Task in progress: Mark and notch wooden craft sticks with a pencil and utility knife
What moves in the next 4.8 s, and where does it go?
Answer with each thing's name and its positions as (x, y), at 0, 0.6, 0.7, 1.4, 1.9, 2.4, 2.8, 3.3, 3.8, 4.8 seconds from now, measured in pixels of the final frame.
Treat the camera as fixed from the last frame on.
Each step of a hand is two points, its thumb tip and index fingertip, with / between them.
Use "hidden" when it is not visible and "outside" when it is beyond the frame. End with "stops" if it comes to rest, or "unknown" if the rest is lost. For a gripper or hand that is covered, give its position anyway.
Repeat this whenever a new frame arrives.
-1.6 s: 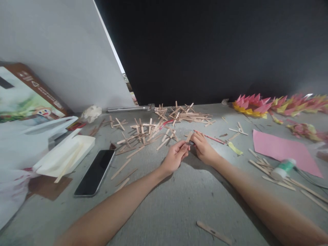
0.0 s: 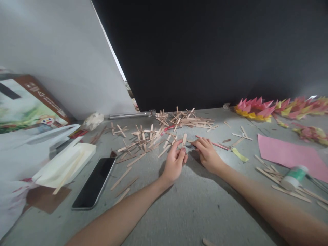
wooden craft stick: (184, 141) (185, 142) (185, 142) (186, 142) (187, 144) (189, 146) (189, 146) (188, 144) (181, 140) (181, 141)
left hand: (186, 147)/(184, 143) (186, 148)/(185, 143) (186, 148)/(185, 143) (187, 149)/(186, 143) (188, 149)/(187, 145) (190, 150)/(191, 158) (190, 150)/(190, 157) (187, 148)/(187, 156) (182, 144)/(184, 151) (183, 146)/(182, 142)

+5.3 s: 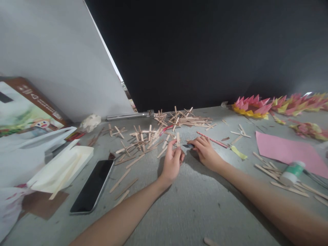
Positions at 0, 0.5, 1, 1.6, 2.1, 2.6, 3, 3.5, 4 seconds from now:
wooden craft stick: (178, 141) (177, 142) (187, 151) (187, 158) (182, 143) (185, 142) (185, 144) (190, 147) (190, 147)
yellow and black utility knife: (193, 146) (194, 145) (195, 153) (199, 152) (198, 148) (197, 150) (196, 150) stops
left hand: (182, 146)/(179, 143) (182, 146)/(179, 149) (190, 150)/(187, 153) (189, 153)/(187, 164) (185, 147)/(185, 155) (187, 149)/(189, 152) (186, 148)/(185, 156) (190, 153)/(190, 159) (189, 154)/(192, 158)
right hand: (195, 147)/(186, 144) (195, 146)/(188, 144) (193, 153)/(190, 152) (198, 151)/(190, 151) (195, 151)/(191, 146) (196, 150)/(191, 149) (197, 154)/(189, 151) (198, 153)/(191, 153) (198, 154)/(192, 154)

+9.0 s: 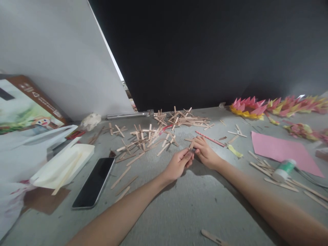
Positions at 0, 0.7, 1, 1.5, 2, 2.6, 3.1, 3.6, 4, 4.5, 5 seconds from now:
wooden craft stick: (191, 146) (188, 145) (189, 144) (189, 145) (191, 146) (187, 143) (190, 148) (191, 148) (190, 148) (185, 145) (178, 143)
left hand: (192, 151)/(191, 161) (190, 149)/(190, 158) (191, 150)/(191, 158) (190, 151)/(191, 160) (191, 151)/(192, 160) (189, 149)/(190, 156) (191, 155)/(192, 159) (192, 155)/(191, 160) (192, 154)/(190, 160) (186, 147)/(186, 153) (182, 144)/(182, 149)

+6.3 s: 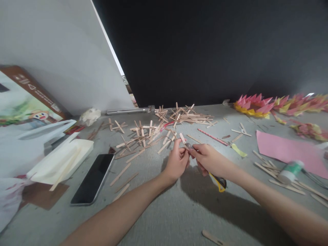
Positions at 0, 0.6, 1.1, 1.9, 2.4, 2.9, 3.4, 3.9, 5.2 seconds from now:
wooden craft stick: (183, 141) (184, 141) (185, 141) (181, 140) (182, 140) (189, 146) (187, 143) (190, 143) (191, 142)
yellow and black utility knife: (211, 173) (213, 176) (208, 175) (205, 177) (204, 157) (204, 152) (204, 143) (196, 148) (196, 148)
left hand: (191, 150)/(187, 144) (191, 150)/(187, 145) (191, 153)/(189, 146) (191, 150)/(188, 148) (189, 146)/(190, 147) (191, 148)/(191, 156) (188, 145)/(189, 150) (189, 147)/(189, 151) (191, 148)/(192, 154)
right hand: (189, 150)/(194, 160) (191, 151)/(195, 159) (188, 151)/(192, 160) (186, 152)/(190, 160) (192, 137)/(192, 145) (193, 137)/(194, 142) (205, 145)/(195, 142) (194, 149)/(187, 148) (198, 148)/(191, 150)

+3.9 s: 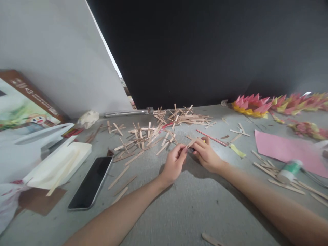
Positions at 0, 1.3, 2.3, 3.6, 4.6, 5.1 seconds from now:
yellow and black utility knife: (195, 149) (195, 149) (204, 142) stops

